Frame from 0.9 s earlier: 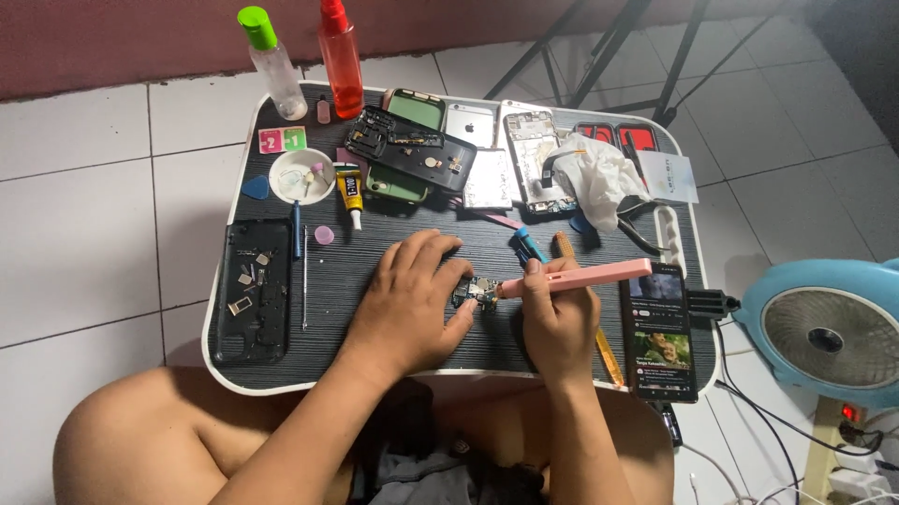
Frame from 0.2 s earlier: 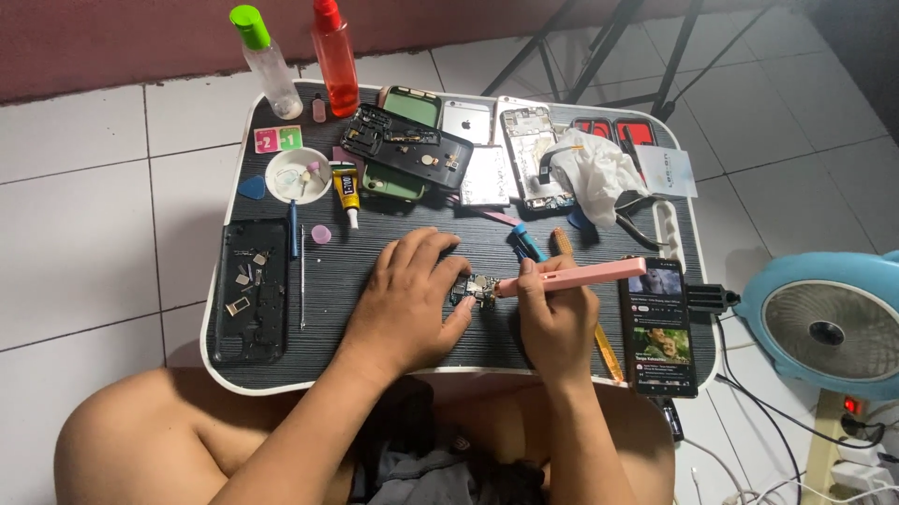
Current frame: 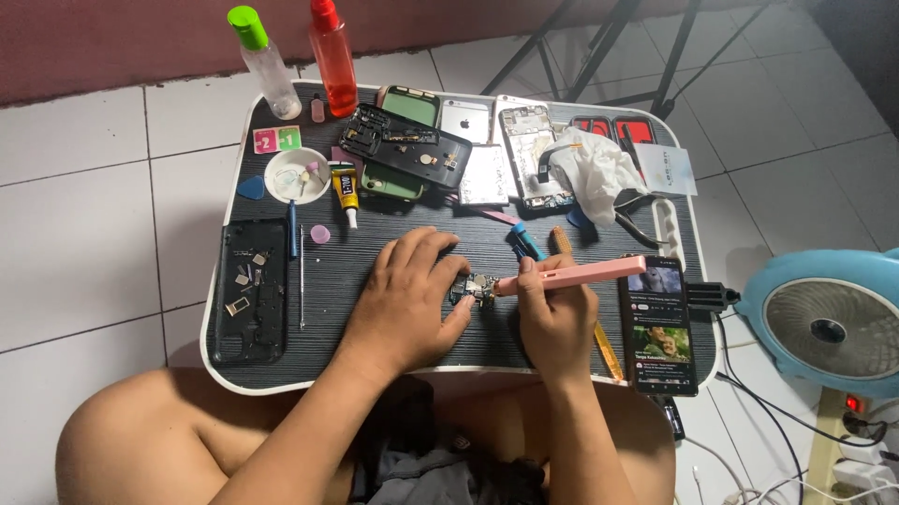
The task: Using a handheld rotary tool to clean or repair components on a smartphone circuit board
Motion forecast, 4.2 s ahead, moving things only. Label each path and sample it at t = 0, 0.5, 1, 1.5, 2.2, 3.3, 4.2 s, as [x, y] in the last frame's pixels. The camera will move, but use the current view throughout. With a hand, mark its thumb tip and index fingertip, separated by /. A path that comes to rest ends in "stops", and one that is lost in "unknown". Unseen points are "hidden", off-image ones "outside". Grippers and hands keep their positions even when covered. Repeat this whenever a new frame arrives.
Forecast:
pink handheld rotary tool: [570, 276] [564, 329] [537, 361] [540, 360] [538, 358] [545, 355] [546, 359]
right hand: [524, 256]/[522, 280] [529, 302]/[539, 287] [510, 343]/[516, 321] [514, 339]/[518, 319] [513, 335]/[514, 310] [518, 337]/[517, 311] [518, 341]/[518, 314]

